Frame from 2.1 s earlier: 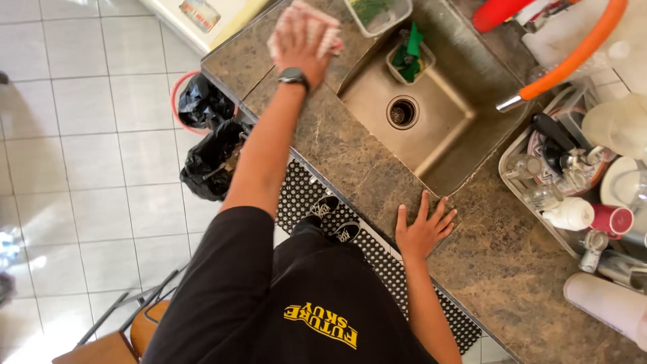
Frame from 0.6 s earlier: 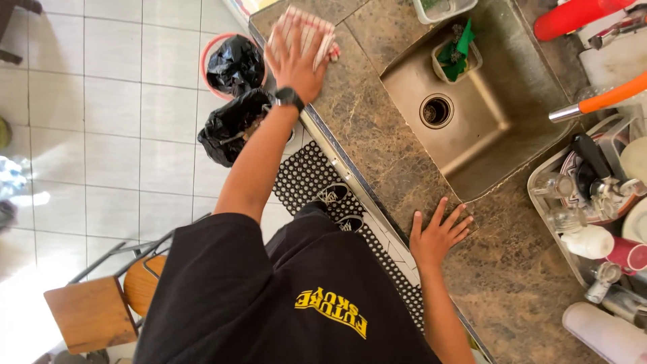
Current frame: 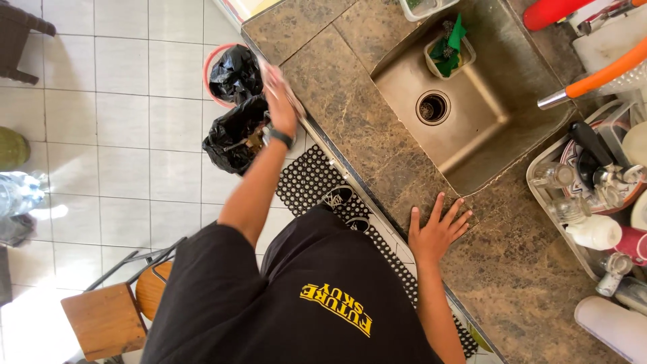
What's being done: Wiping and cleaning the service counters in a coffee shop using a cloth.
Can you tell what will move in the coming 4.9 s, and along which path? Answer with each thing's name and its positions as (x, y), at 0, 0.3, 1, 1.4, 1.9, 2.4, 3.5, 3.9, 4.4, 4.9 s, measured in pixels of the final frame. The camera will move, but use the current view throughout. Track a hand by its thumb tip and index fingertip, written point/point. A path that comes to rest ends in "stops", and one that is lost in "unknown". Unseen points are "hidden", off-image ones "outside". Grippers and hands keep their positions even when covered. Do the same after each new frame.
red and white checkered cloth: (281, 89) (287, 100) (315, 133) (369, 191) (387, 200) (442, 287) (474, 331) outside (532, 352) (508, 309)
left hand: (272, 77)/(264, 64) (275, 83)/(270, 77) (303, 113)/(307, 124) (373, 177)/(373, 187) (402, 180)/(374, 172) (462, 293)/(439, 268) (440, 309)/(443, 305) (458, 282)/(467, 275) (474, 278)/(491, 256) (473, 273)/(490, 252)
right hand: (414, 208)/(442, 194) (417, 209)/(444, 195) (421, 202)/(450, 188) (429, 204)/(453, 190) (431, 286)/(440, 278) (462, 306)/(435, 282) (495, 335)/(490, 331) outside (527, 346)/(547, 350) (493, 304)/(524, 295)

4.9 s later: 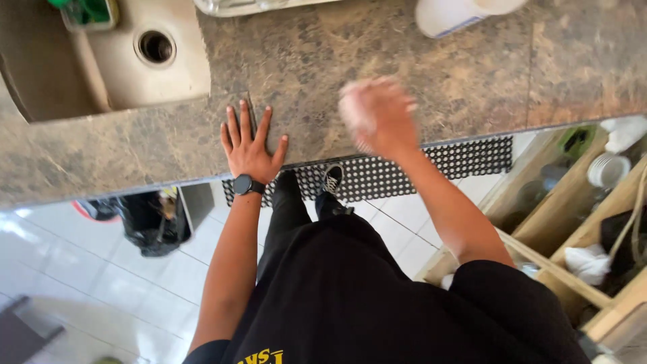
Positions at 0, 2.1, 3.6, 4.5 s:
red and white checkered cloth: (372, 111) hidden (393, 103) (288, 112)
left hand: (287, 135)/(268, 106) (259, 134)/(251, 127) (291, 139)/(291, 132) (291, 121)/(295, 106)

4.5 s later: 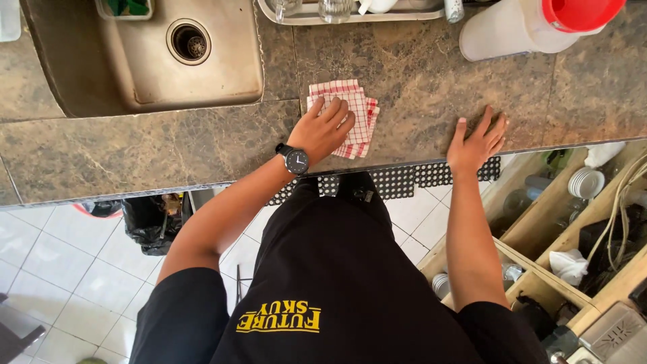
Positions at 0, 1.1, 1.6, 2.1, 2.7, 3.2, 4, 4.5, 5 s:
red and white checkered cloth: (342, 118) (377, 73) (486, 115) (591, 91) (593, 77) (574, 96) (639, 111) (621, 106) (576, 62)
left hand: (342, 127)/(350, 113) (402, 101)/(394, 67) (452, 120)/(459, 92) (460, 123)/(453, 92) (464, 122)/(459, 93) (463, 124)/(457, 94) stops
right hand: (463, 118)/(490, 106) (468, 124)/(505, 108) (461, 137)/(487, 112) (552, 104)/(580, 80) (555, 90)/(580, 63) (544, 110)/(566, 87) (607, 114)/(630, 98) (596, 110)/(613, 90) (551, 76)/(571, 48)

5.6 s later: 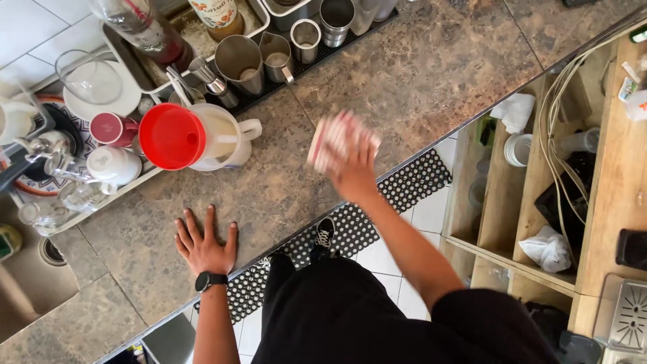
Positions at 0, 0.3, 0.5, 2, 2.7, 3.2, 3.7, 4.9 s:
red and white checkered cloth: (343, 144) (443, 108) (447, 115) (294, 168) (294, 208) (318, 153) (382, 130) (125, 240)
left hand: (237, 227)/(213, 208) (235, 225)/(212, 206) (235, 224)/(212, 206) (232, 224)/(209, 206) (231, 225)/(208, 207) (232, 223)/(209, 205) (232, 226)/(208, 207) (168, 237)/(144, 220)
right hand: (329, 163)/(332, 132) (421, 114)/(441, 100) (425, 116)/(455, 113) (291, 191)/(282, 166) (297, 225)/(283, 206) (317, 177)/(309, 153) (360, 144)/(372, 124) (288, 205)/(299, 183)

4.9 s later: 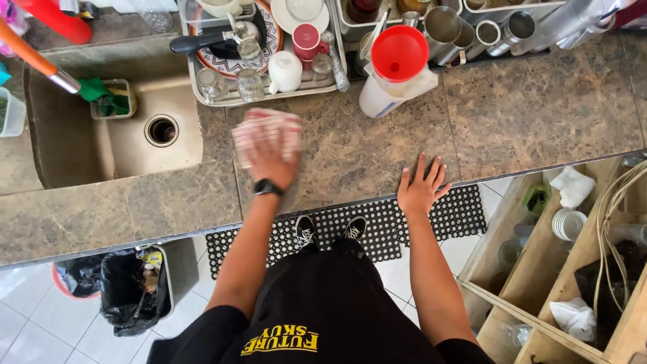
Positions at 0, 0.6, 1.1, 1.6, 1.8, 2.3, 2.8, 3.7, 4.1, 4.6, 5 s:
red and white checkered cloth: (267, 138) (254, 144) (296, 151) (305, 150) (306, 121) (289, 119) (289, 122) (262, 135) (248, 157) (318, 180) (235, 158)
left hand: (301, 151)/(288, 128) (278, 163)/(269, 138) (320, 176)/(315, 149) (323, 176)/(324, 150) (325, 145)/(323, 120) (310, 137)/(303, 112) (313, 136)/(305, 111) (287, 153)/(276, 128) (279, 174)/(264, 150) (332, 205)/(332, 180) (268, 174)/(255, 151)

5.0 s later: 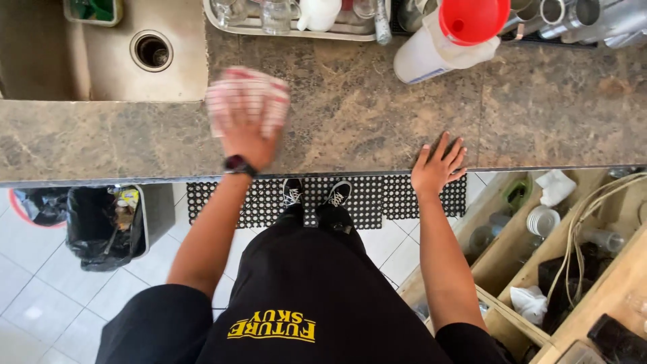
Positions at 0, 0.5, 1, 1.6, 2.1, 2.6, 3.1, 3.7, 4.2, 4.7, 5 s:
red and white checkered cloth: (248, 103) (324, 138) (338, 128) (306, 101) (411, 122) (494, 142) (531, 156) (566, 169) (543, 173) (609, 173) (610, 171)
left hand: (283, 128)/(271, 99) (338, 165)/(342, 138) (352, 155)/(351, 126) (333, 120)/(327, 93) (423, 150)/(424, 123) (482, 137)/(488, 117) (466, 136)/(468, 110) (472, 137)/(474, 110) (494, 145)/(498, 119) (546, 181)/(550, 160) (557, 159)/(561, 135)
right hand: (425, 147)/(446, 133) (431, 144)/(449, 133) (434, 148)/(453, 135) (435, 147)/(456, 133) (466, 176)/(487, 164) (479, 155)/(501, 138) (539, 141)/(580, 163) (570, 164)/(591, 173) (534, 170)/(542, 178) (600, 159)/(608, 173) (592, 169)/(619, 171)

